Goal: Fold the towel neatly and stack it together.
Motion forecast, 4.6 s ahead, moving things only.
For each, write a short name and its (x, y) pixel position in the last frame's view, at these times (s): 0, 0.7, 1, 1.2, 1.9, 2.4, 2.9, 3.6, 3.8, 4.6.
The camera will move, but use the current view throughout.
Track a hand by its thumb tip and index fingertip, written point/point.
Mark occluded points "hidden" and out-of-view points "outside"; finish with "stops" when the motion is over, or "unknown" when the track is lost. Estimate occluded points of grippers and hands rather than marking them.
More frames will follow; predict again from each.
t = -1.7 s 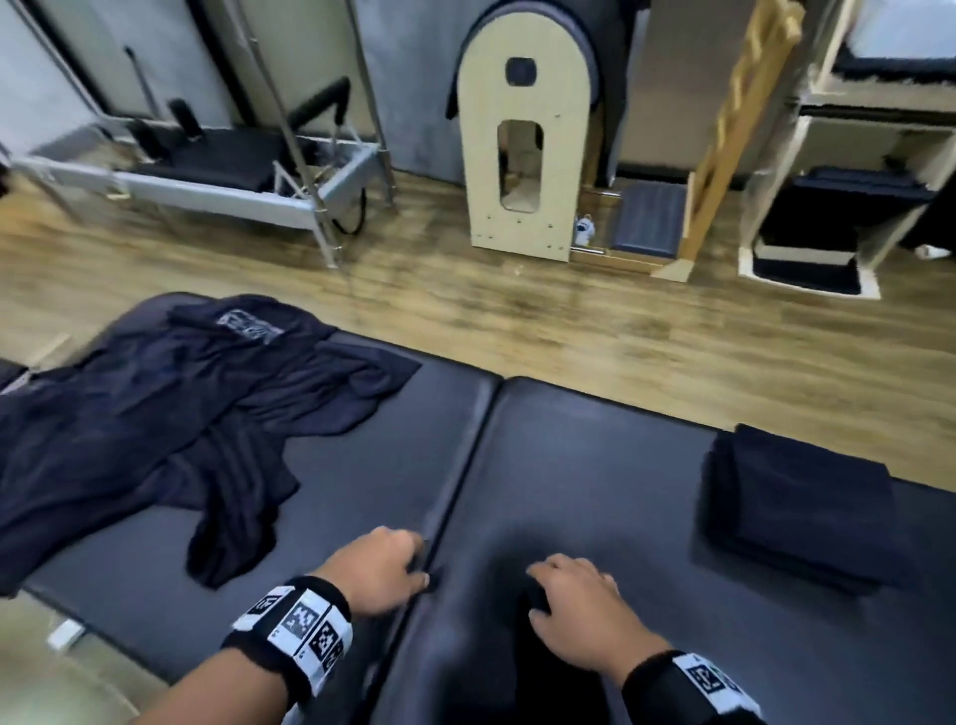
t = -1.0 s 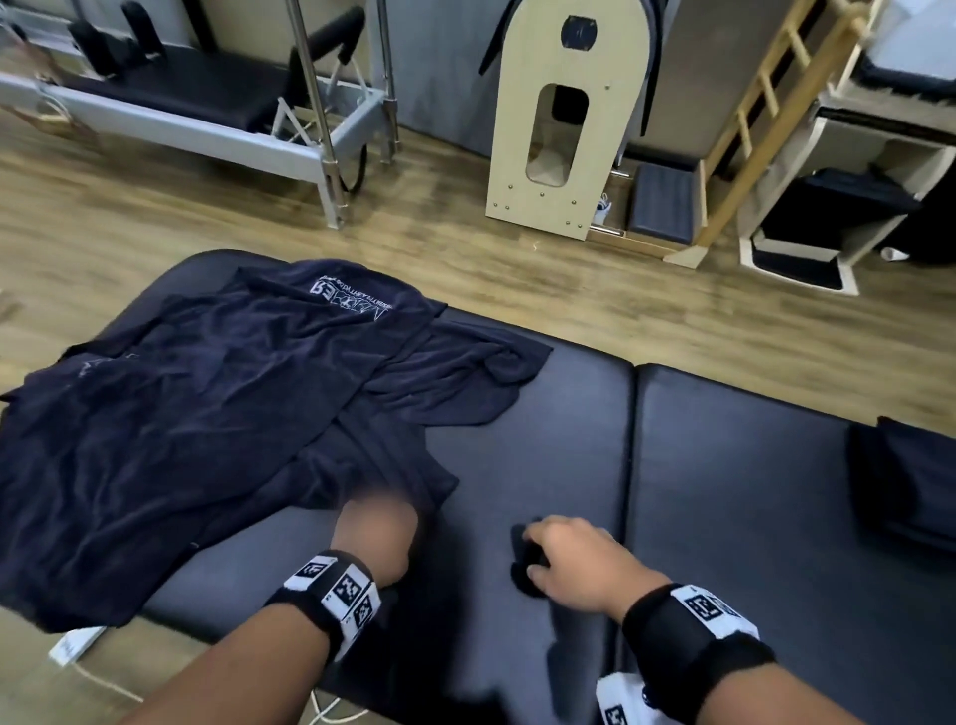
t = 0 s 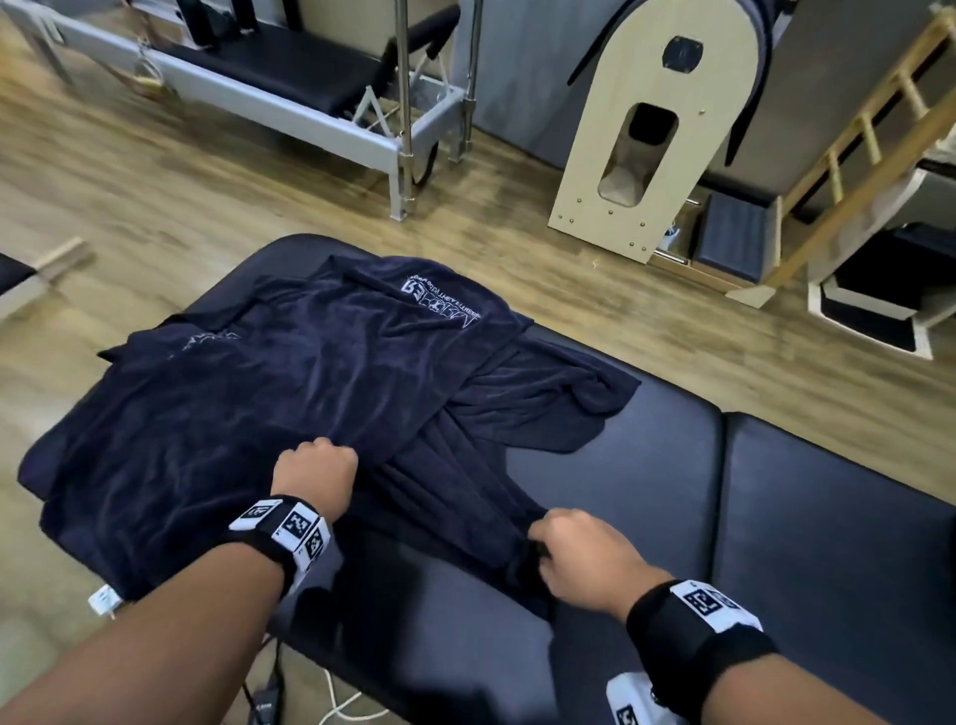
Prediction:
navy towel with white logo: (306, 389) (431, 391) (525, 421) (583, 447) (712, 538) (703, 537) (836, 231) (893, 586) (873, 687) (810, 654)
navy towel with white logo: (441, 493) (382, 438) stops
left hand: (336, 473)/(338, 462) (450, 478)/(464, 466) (609, 496)/(625, 505) (792, 546)/(766, 556) (840, 569)/(826, 557) (744, 490)/(721, 486) outside (791, 653)/(825, 659) outside (768, 563)/(773, 586)
right hand: (552, 558)/(544, 559) (624, 484)/(629, 479) (775, 585)/(768, 571) (774, 585)/(770, 511) outside outside outside outside outside outside

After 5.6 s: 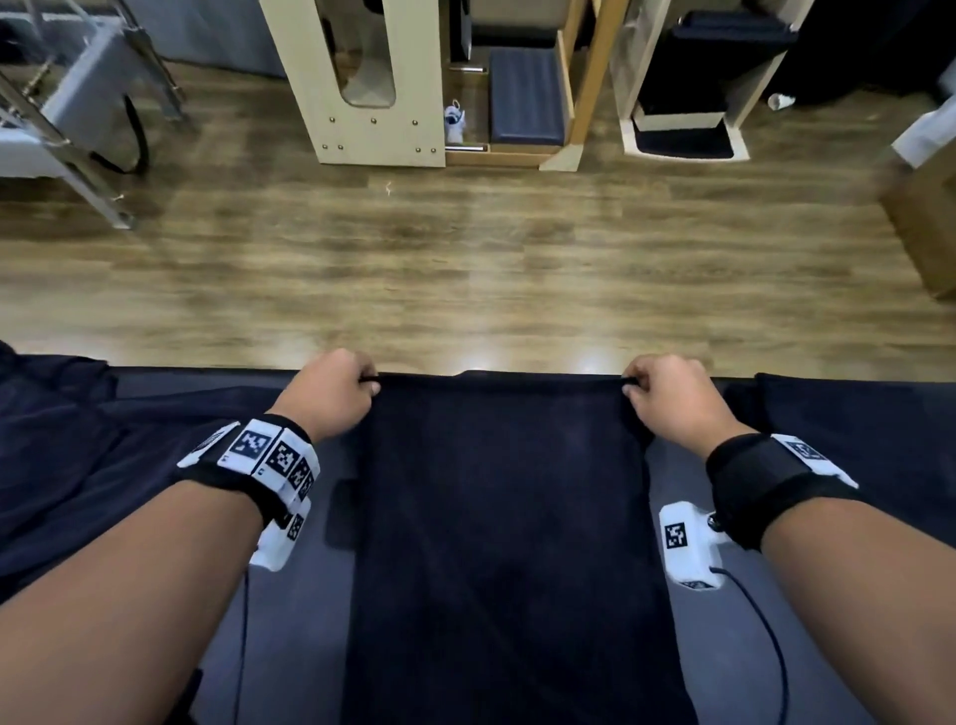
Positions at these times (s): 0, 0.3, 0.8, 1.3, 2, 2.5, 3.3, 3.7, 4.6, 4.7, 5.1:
navy towel with white logo: (508, 546) (506, 538) (487, 477) (445, 362) outside (461, 657) (469, 670) (504, 705) (509, 628) (511, 605) (509, 593)
left hand: (370, 386)/(366, 398) (395, 401)/(386, 394) (339, 329)/(342, 321) (148, 591)/(133, 631) outside (289, 635)/(290, 631) outside outside (424, 670)/(416, 672) (436, 598)/(422, 601) (458, 658)/(476, 561)
right hand: (629, 389)/(623, 387) (610, 395)/(610, 385) (652, 323)/(639, 333) (765, 550)/(739, 527) outside (615, 610)/(630, 621) (549, 639)/(541, 583) outside (604, 678)/(598, 664) (603, 606)/(598, 594) (539, 643)/(546, 584)

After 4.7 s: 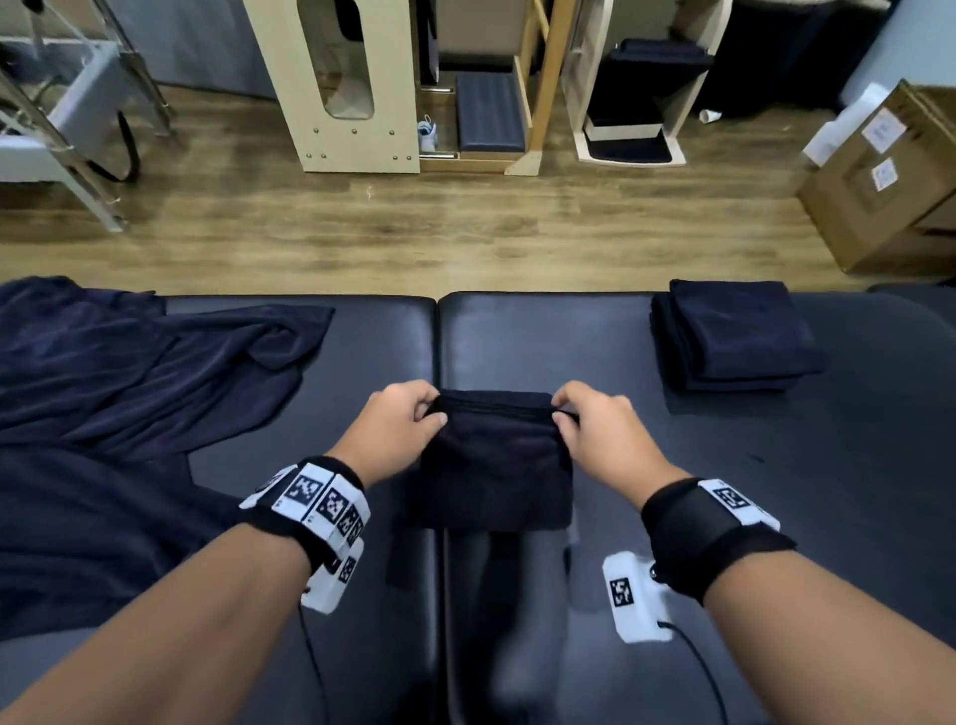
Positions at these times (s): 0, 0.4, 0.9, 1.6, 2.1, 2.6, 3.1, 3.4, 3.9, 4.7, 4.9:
navy towel with white logo: (496, 460) (494, 459) (497, 456) (582, 421) (716, 322) (710, 334) (734, 326) stops
navy towel with white logo: (90, 523) (90, 523) (90, 523) (90, 523) (90, 523) (90, 523) (90, 523) (90, 523) outside outside outside
left hand: (440, 415)/(429, 418) (457, 469)/(467, 408) (467, 474)/(455, 403) (567, 421)/(551, 360) (729, 321)/(706, 268) (763, 360)/(703, 294) (643, 409)/(620, 405) (474, 490)/(452, 496) (184, 599)/(169, 543) (26, 586)/(6, 587) (139, 567)/(122, 541)
right hand: (561, 415)/(557, 411) (517, 454)/(521, 424) (531, 460)/(537, 428) (658, 417)/(649, 366) (826, 309)/(810, 265) (771, 353)/(789, 317) (727, 387)/(718, 380) (591, 472)/(577, 447) (327, 523)/(346, 499) (41, 567)/(30, 549) (158, 541)/(145, 521)

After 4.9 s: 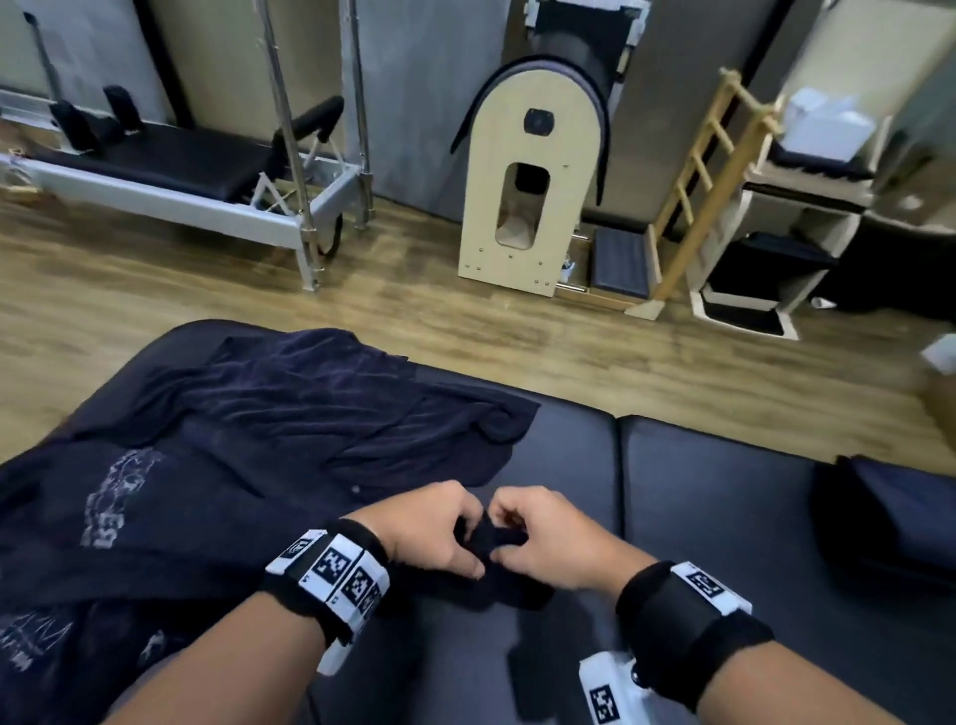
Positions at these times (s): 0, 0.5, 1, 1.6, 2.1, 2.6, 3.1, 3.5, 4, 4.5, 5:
navy towel with white logo: (254, 516) (549, 554) (600, 563) (595, 562) (608, 556) (597, 549) (608, 449) (771, 263) (745, 492) (719, 667) outside
left hand: (483, 570)/(466, 546) (708, 515)/(708, 518) (722, 485)/(737, 481) (660, 470)/(676, 464) (665, 428)/(676, 432) (610, 432)/(622, 440) (620, 296)/(637, 290) (734, 37)/(751, 21) (681, 467)/(701, 469) outside (651, 654)/(655, 672)
right hand: (496, 554)/(508, 536) (768, 560)/(743, 515) (774, 553)/(818, 557) (803, 584)/(806, 580) (831, 600)/(853, 590) (863, 591)/(910, 575) (851, 404)/(894, 399) outside outside outside outside

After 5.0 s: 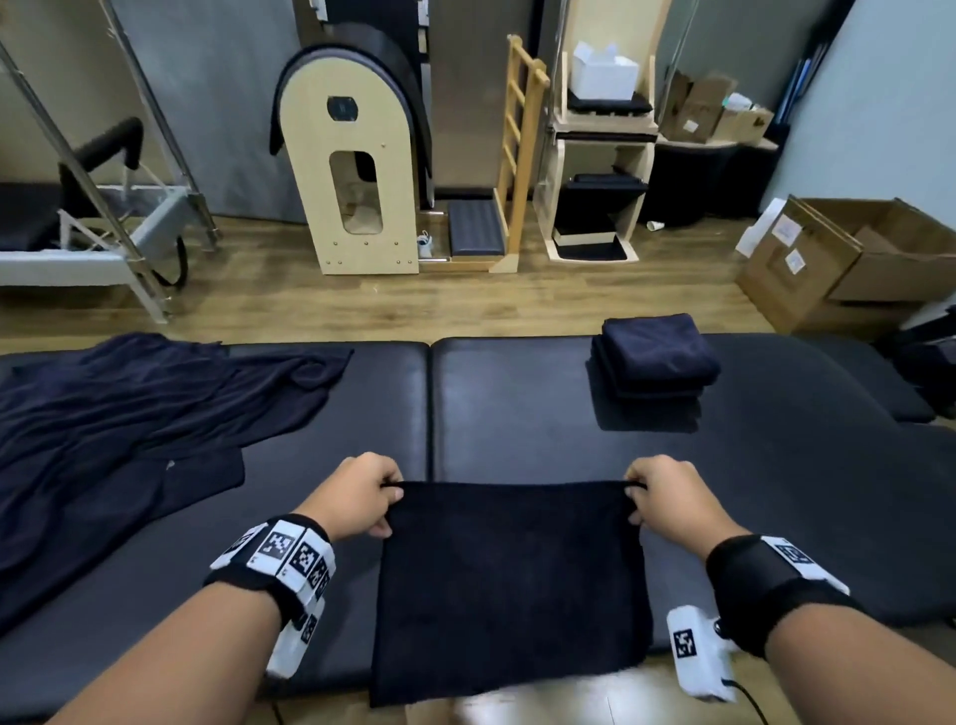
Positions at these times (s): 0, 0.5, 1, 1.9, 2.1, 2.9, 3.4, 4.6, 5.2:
navy towel with white logo: (511, 583) (486, 451) (488, 424) (446, 199) (433, 187) (478, 518) (450, 467) (451, 426) (429, 234)
left hand: (393, 489)/(394, 499) (386, 341)/(390, 341) (383, 419)/(384, 419) (284, 9)/outside (259, 44)/(271, 23) (379, 576)/(374, 583) (332, 424)/(334, 434) (378, 386)/(372, 388) (344, 305)/(338, 297)
right hand: (643, 492)/(633, 504) (600, 344)/(591, 345) (628, 446)/(624, 445) (627, 2)/outside (646, 51)/(642, 40) (683, 567)/(693, 573) (553, 387)/(549, 392) (489, 345)/(486, 344) (500, 223)/(491, 205)

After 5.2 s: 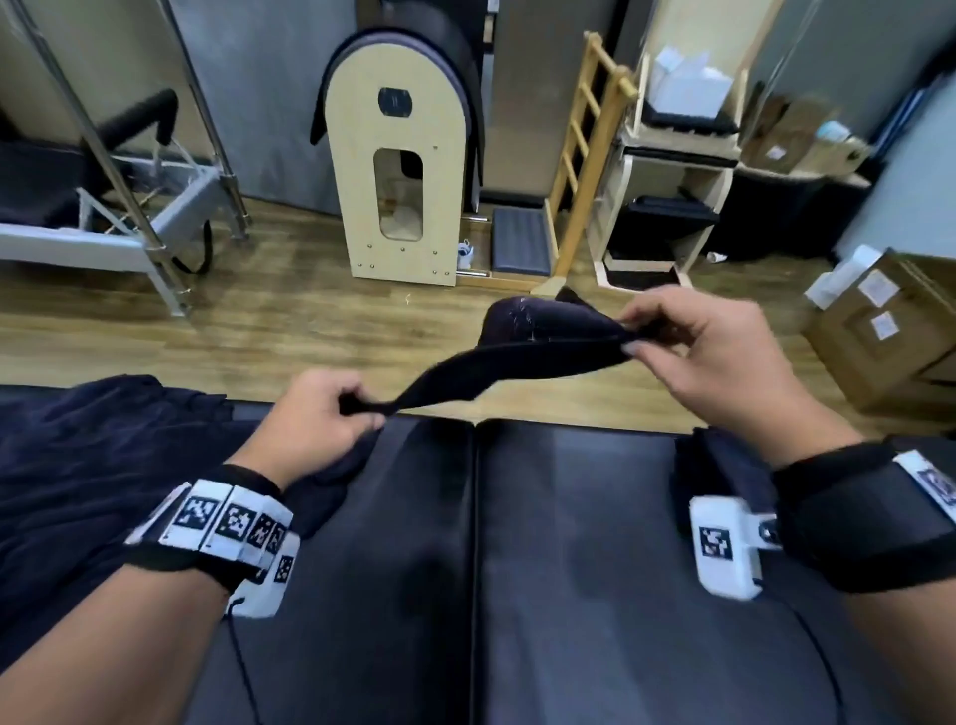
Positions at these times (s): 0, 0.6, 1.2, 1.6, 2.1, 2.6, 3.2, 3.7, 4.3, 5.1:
navy towel with white logo: (515, 347) (488, 613) (515, 617) (515, 619) (495, 619) (481, 635) (481, 639) (475, 635) (474, 634) (472, 642)
left hand: (380, 420)/(374, 418) outside/(382, 700) (566, 497)/(558, 496) (565, 490)/(554, 484) (407, 568)/(439, 569) (390, 724)/(402, 682) (430, 708)/(418, 716) (363, 587)/(388, 571) outside outside
right hand: (628, 350)/(621, 324) outside outside outside outside/(624, 715) outside outside (632, 685)/(625, 679) outside outside

